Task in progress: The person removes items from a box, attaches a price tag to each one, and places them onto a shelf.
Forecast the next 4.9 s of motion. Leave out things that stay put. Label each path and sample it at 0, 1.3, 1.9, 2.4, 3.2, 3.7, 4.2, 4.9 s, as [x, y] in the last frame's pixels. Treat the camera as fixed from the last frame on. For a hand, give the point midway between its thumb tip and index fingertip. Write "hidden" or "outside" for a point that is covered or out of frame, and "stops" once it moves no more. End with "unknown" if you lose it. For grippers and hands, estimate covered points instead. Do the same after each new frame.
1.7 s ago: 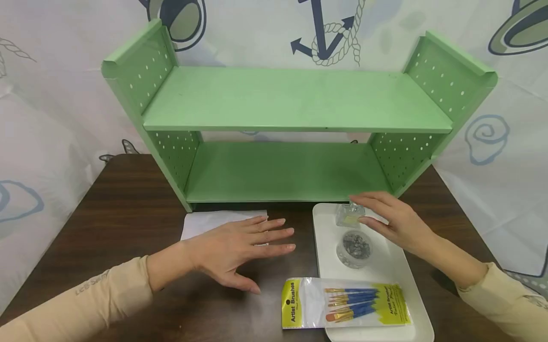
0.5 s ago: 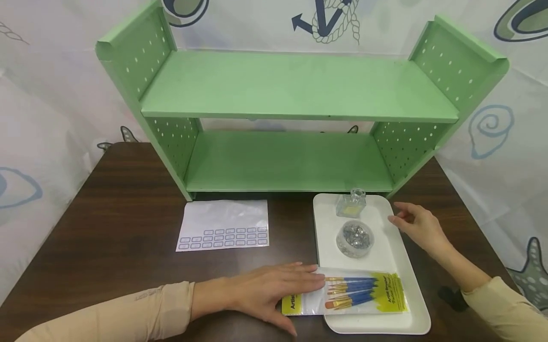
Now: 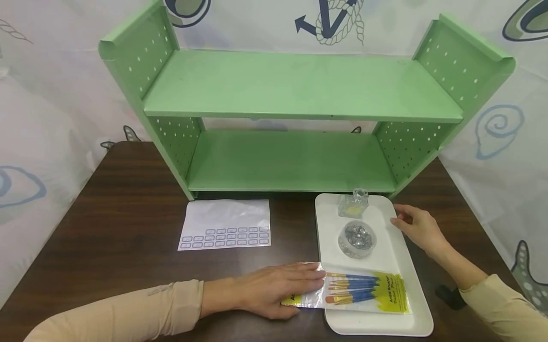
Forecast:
pack of artist paintbrushes: [344, 291] [339, 287] [319, 276] [308, 273] [286, 270] [279, 269] [258, 273] [249, 282]
left hand: [303, 295] [296, 288] [275, 276] [260, 274] [234, 272] [224, 274] [213, 281] [210, 292]

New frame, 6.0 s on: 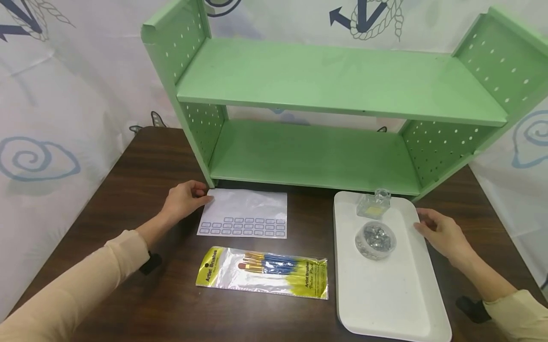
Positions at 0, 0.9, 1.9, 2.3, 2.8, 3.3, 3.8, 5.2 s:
white sheet of price labels: [244, 213] [244, 213] [244, 213] [241, 215] [243, 218] [248, 216] [252, 216] [266, 209]
small blue-bordered price sticker: [228, 219] [228, 219] [228, 219] [225, 221] [228, 226] [231, 224] [235, 223] [249, 218]
left hand: [201, 194] [202, 196] [203, 196] [202, 196] [205, 198] [210, 200] [213, 200] [222, 193]
right hand: [407, 218] [411, 200] [283, 205] [279, 206] [279, 206] [286, 205] [288, 200] [247, 234]

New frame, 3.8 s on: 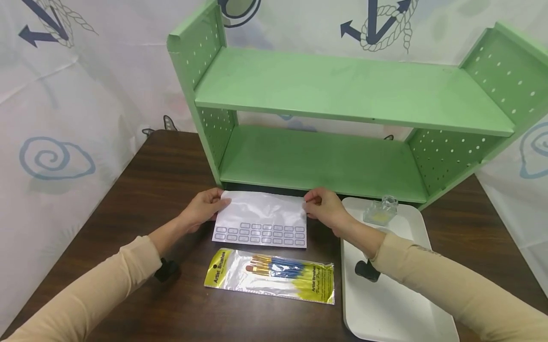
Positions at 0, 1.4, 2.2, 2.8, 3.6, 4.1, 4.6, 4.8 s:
white sheet of price labels: [261, 219] [275, 212] [282, 209] stops
small blue-bordered price sticker: [245, 225] [258, 220] [265, 218] stops
left hand: [223, 202] [232, 196] [236, 195] stops
right hand: [297, 204] [257, 236] [265, 216] [267, 217] [267, 219] [268, 218] [268, 220] [272, 222]

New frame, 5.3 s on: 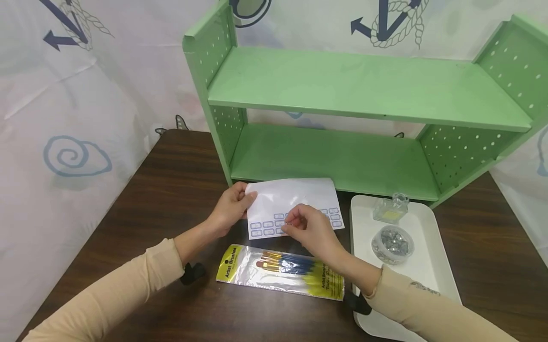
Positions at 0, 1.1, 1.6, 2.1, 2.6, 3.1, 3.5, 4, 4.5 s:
white sheet of price labels: [294, 207] [294, 210] [294, 210] [288, 213] stops
small blue-bordered price sticker: [279, 216] [278, 218] [278, 218] [284, 210] [300, 205] [303, 206] [302, 207] [304, 217] [305, 225]
left hand: [248, 194] [249, 196] [249, 197] [245, 199] [241, 198] [241, 193] [278, 206] [292, 214] [291, 222]
right hand: [277, 229] [275, 222] [277, 219] [283, 212] [299, 207] [303, 209] [303, 210] [303, 217] [304, 229]

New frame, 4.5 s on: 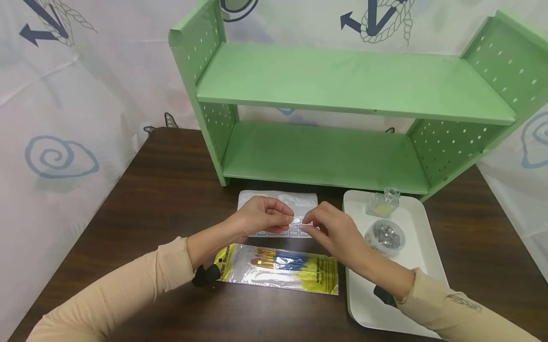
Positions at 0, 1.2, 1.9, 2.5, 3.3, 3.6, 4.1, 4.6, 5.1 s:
small blue-bordered price sticker: [298, 222] [299, 254] [300, 260] stops
left hand: [284, 219] [290, 251] [289, 258] stops
right hand: [297, 226] [302, 253] [301, 259] [301, 259] [301, 259] [301, 259] [301, 259] [306, 254] [356, 208]

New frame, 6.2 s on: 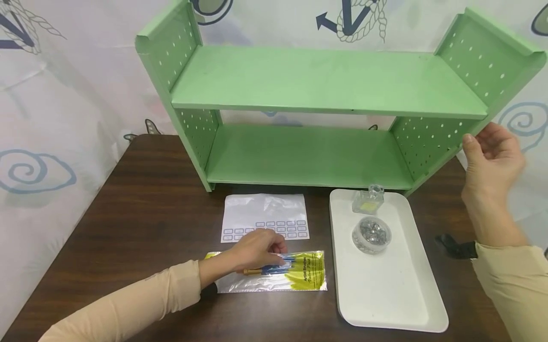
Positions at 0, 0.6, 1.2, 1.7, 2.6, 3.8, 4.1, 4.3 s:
pack of artist paintbrushes: [265, 272] [257, 270] [250, 254] [244, 200] [242, 85] [255, 84] stops
small blue-bordered price sticker: [285, 263] [280, 262] [272, 242] [271, 185] [276, 70] [287, 77] stops
left hand: [277, 260] [272, 258] [263, 240] [262, 184] [270, 69] [280, 75] stops
right hand: [464, 131] [454, 133] stops

